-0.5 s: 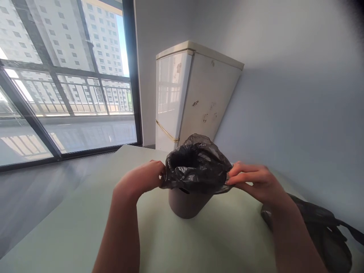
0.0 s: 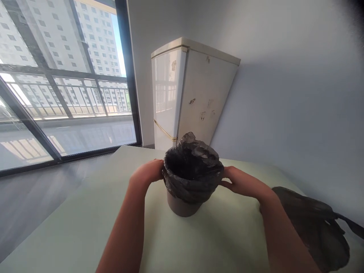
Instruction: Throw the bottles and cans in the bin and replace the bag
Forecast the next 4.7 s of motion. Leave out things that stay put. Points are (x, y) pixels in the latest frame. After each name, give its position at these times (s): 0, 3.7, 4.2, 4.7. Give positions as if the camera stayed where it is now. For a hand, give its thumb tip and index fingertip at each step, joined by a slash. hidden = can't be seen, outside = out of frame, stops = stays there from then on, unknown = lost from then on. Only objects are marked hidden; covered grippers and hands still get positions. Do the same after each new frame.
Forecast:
black plastic bin liner: (192, 170) (185, 184) (181, 181) (197, 176)
left hand: (162, 176)/(166, 174) (168, 162)/(169, 148) (153, 169)/(154, 174) (159, 168)/(162, 167)

